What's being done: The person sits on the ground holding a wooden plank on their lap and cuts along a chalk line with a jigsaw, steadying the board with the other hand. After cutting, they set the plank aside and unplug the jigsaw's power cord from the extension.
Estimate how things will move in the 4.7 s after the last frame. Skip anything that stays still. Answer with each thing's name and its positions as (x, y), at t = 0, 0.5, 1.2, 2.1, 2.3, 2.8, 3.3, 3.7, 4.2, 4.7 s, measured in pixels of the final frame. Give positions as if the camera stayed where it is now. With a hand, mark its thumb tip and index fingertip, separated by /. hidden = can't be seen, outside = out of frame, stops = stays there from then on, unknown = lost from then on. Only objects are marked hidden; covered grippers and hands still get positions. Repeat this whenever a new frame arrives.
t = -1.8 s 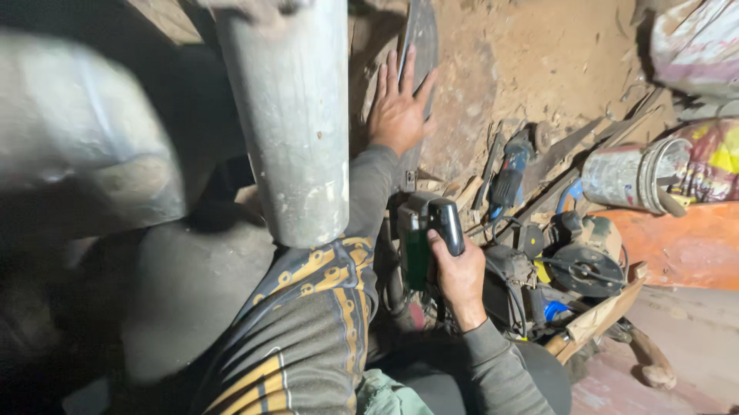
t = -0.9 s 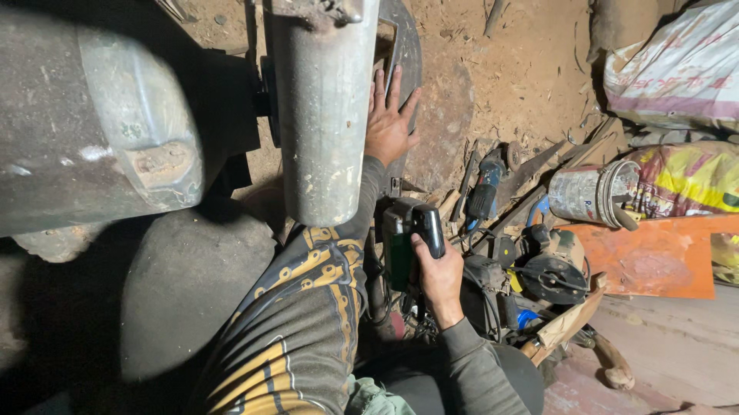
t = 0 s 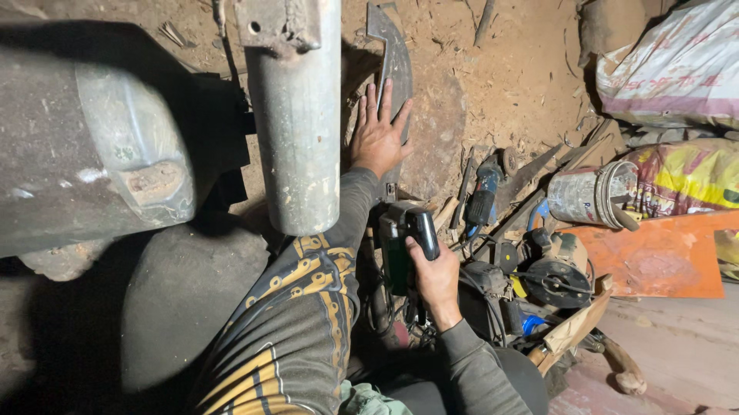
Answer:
green and black jigsaw: (405, 242) (405, 242) (405, 241) outside outside outside outside outside outside outside
curved dark wooden plank: (394, 92) (394, 92) (392, 94) (367, 101) (367, 101) (367, 101) (367, 101) (367, 101) (379, 119) (383, 104)
left hand: (410, 144)/(410, 97) (410, 147)/(409, 97) (409, 146)/(409, 96) (373, 137)/(364, 91) (364, 146)/(360, 99) outside outside outside (439, 266)/(440, 242) (422, 189)/(419, 200)
right hand: (410, 241)/(419, 257) (405, 239)/(415, 246) (403, 238)/(412, 242) outside outside outside outside outside outside (440, 371)/(439, 374)

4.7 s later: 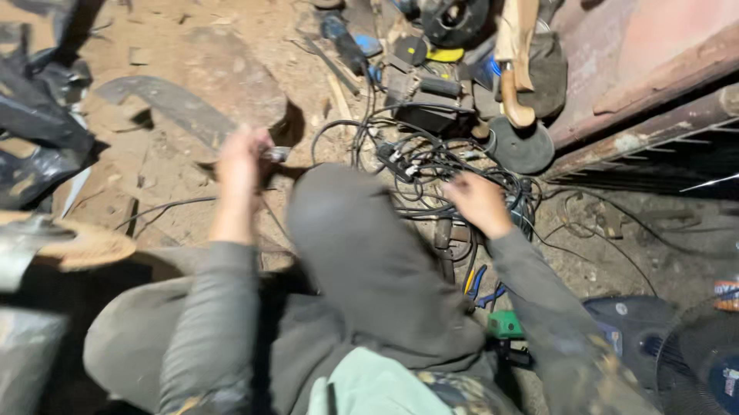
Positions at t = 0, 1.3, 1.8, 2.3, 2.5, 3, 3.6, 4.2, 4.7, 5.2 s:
black power strip: (395, 161) (395, 161) (395, 161) (395, 161) (406, 175) (371, 163) (390, 161) (374, 168) (369, 148) (374, 150)
white plug with black cord: (411, 171) (411, 171) (420, 170) (428, 170) (422, 181) (493, 197) (464, 254) stops
left hand: (243, 125)/(257, 130) (345, 111)/(337, 94) (365, 121)/(350, 104) (361, 152)/(383, 169) (388, 145)/(415, 155) (362, 135)/(360, 151) (386, 131)/(395, 162) (359, 138)/(378, 161) (354, 118)/(367, 136) (359, 120)/(371, 135)
right hand: (444, 185)/(454, 186) outside (458, 228)/(465, 220) (434, 179)/(432, 190) (430, 192)/(428, 201) (502, 211)/(503, 219) (440, 176)/(448, 156) (481, 157)/(483, 157) (460, 241)/(463, 238) (465, 221)/(461, 215)

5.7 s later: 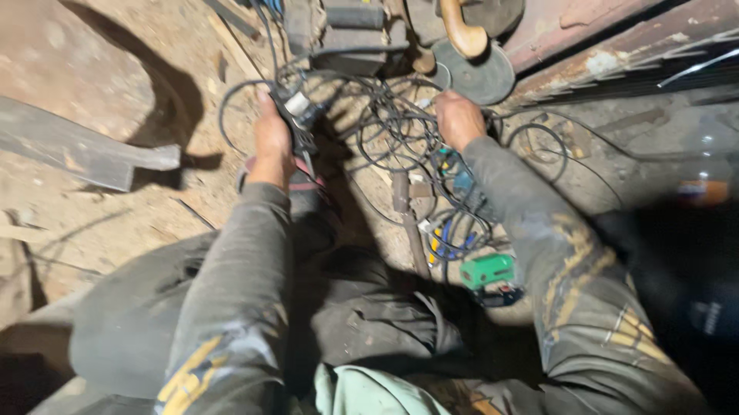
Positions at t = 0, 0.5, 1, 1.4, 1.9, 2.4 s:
black power strip: (293, 122) (310, 127) (322, 127) (336, 125) (343, 126) (348, 128)
white plug with black cord: (436, 101) (417, 118) (390, 141) (352, 146) (355, 152) (349, 152)
left hand: (259, 90)/(290, 100) (288, 88)/(302, 108) (305, 86)/(338, 96) (319, 81)/(347, 95) (326, 84)/(345, 102) (331, 83)/(342, 105)
right hand: (438, 114)/(433, 110) (443, 109)/(444, 108) (412, 148)/(411, 142) (366, 147)/(369, 146) (367, 161)/(370, 156) (359, 158)/(365, 155)

